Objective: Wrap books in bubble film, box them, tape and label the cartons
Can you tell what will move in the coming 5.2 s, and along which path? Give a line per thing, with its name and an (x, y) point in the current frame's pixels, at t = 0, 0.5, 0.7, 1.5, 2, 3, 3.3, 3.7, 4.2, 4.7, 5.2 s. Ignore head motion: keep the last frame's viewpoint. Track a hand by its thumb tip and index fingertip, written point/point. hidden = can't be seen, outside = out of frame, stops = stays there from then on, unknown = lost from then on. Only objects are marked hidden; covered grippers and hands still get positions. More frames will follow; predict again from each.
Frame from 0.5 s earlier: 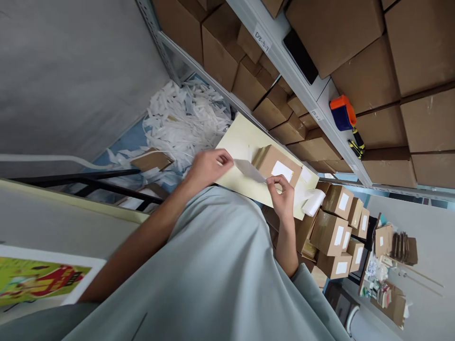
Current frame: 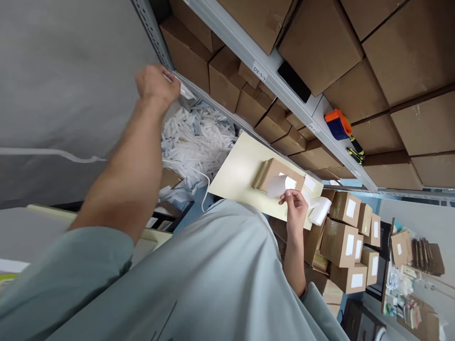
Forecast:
white adhesive label with yellow corner: (277, 186) (291, 184) (295, 188) (305, 204) (305, 206) (299, 191) (299, 191) (296, 202) (300, 200) (291, 187) (287, 185)
white label backing paper: hidden (184, 114) (215, 152) hidden hidden hidden hidden hidden hidden hidden hidden
right hand: (288, 190)/(284, 195) (303, 194)/(298, 196) (291, 203)/(287, 204) (313, 195)/(308, 195) (312, 197)/(308, 198) (307, 209)/(299, 210) (308, 205)/(306, 207) (304, 214)/(303, 217) (312, 213)/(311, 216) (301, 192)/(301, 194) (296, 191)/(296, 191)

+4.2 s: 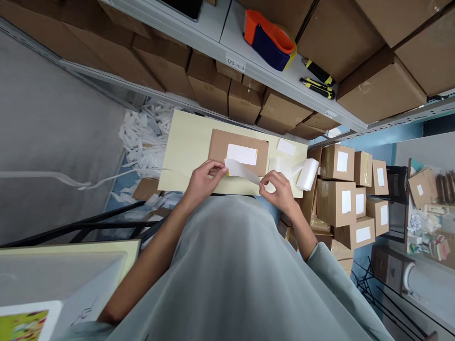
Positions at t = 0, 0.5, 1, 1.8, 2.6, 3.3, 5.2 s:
white adhesive label with yellow corner: (242, 171) (244, 158) (243, 157) (242, 158) (243, 154) (241, 155) (343, 258)
brown taped cardboard carton: (238, 153) (238, 153) (238, 153) (238, 153) (238, 153) (238, 153) (327, 255)
left hand: (228, 168)/(225, 170) (228, 156)/(225, 157) (228, 155)/(226, 156) (227, 155)/(227, 156) (248, 164)/(251, 151) (240, 161)/(242, 148) (317, 270)/(321, 243)
right hand: (262, 184)/(261, 187) (260, 161)/(260, 162) (259, 161)/(258, 161) (259, 160)/(257, 162) (243, 165)/(242, 153) (248, 160)/(249, 148) (327, 300)/(319, 268)

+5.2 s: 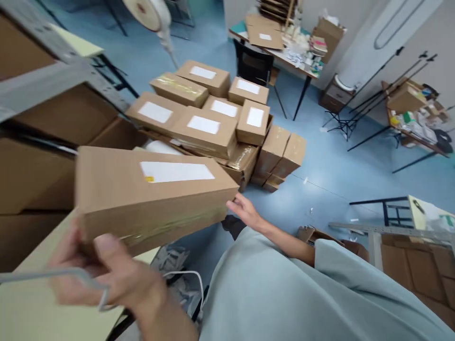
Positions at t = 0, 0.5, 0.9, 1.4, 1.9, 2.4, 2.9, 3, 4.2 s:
white adhesive label with yellow corner: (177, 171) (315, 172) (321, 158) (310, 162) (320, 134) hidden hidden hidden hidden
brown taped cardboard carton: (153, 197) (322, 186) (329, 163) (318, 161) (320, 136) (313, 149) (306, 145) (304, 143) hidden
left hand: (145, 225)/(106, 212) (308, 197)/(301, 191) (319, 172)/(314, 173) (316, 173)/(312, 174) (312, 139)/(308, 136) (306, 152)/(304, 150) unknown
right hand: (225, 204)/(219, 193) (338, 178)/(333, 178) (336, 163)/(335, 163) (321, 162)/(320, 162) (327, 144)/(326, 145) (318, 156)/(318, 159) (311, 158)/(309, 162) (313, 157)/(310, 162) (181, 296)/(173, 284)

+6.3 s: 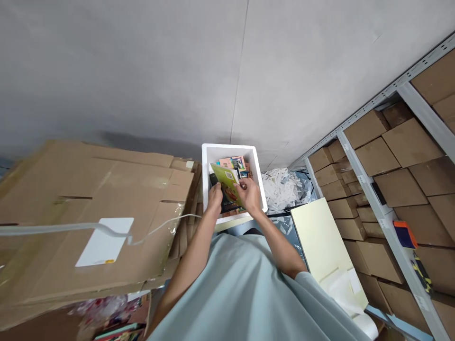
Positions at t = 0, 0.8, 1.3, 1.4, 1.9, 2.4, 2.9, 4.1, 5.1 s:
green children's book: (228, 185) (301, 198) (369, 233) (376, 241) (386, 255) (379, 235) (378, 226) (390, 247) (386, 247)
left hand: (221, 178)/(224, 181) (279, 189)/(273, 175) (349, 222)/(340, 209) (357, 229)/(347, 215) (363, 238)/(355, 227) (368, 234)/(358, 234) (362, 216)/(353, 218) (371, 232)/(361, 232) (379, 246)/(366, 246)
right hand: (235, 184)/(234, 184) (313, 218)/(310, 207) (360, 247)/(354, 242) (366, 255)/(360, 251) (377, 267)/(374, 263) (344, 237)/(354, 232) (371, 243)/(364, 242) (386, 259)/(374, 258) (363, 246)/(366, 249)

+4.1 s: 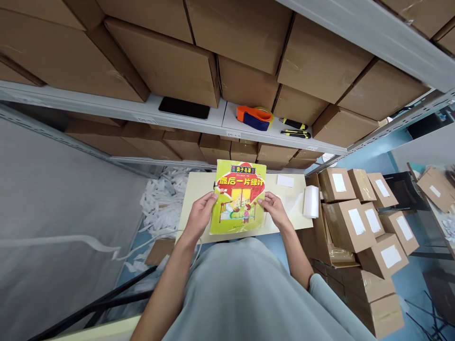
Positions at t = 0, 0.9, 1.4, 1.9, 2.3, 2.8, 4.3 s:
green children's book: (238, 197) (241, 194) (237, 189) (238, 192) (235, 184) (239, 194) (233, 194)
left hand: (220, 194)/(222, 196) (241, 195)/(243, 197) (203, 188)/(201, 191) (206, 192)/(204, 197) (236, 194)/(236, 196) (242, 201)/(239, 197) (230, 199)/(231, 198)
right hand: (257, 199)/(258, 198) (238, 207)/(245, 200) (272, 189)/(273, 190) (274, 191)/(275, 192) (235, 207)/(235, 198) (236, 208)/(239, 195) (229, 213)/(237, 198)

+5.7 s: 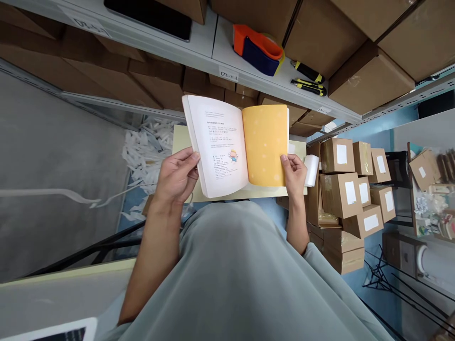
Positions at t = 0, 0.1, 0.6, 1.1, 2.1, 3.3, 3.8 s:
green children's book: (242, 147) (242, 147) (244, 150) (249, 148) (235, 148) (205, 151) (189, 146)
left hand: (202, 153)/(202, 148) (202, 154)/(202, 148) (211, 156)/(210, 151) (211, 156)/(211, 150) (229, 157)/(231, 155) (181, 159)/(179, 150) (172, 157)/(172, 148)
right hand: (282, 155)/(279, 159) (284, 155)/(280, 159) (282, 158)/(280, 154) (291, 159)/(289, 153) (245, 169)/(247, 158) (223, 159)/(229, 158) unknown

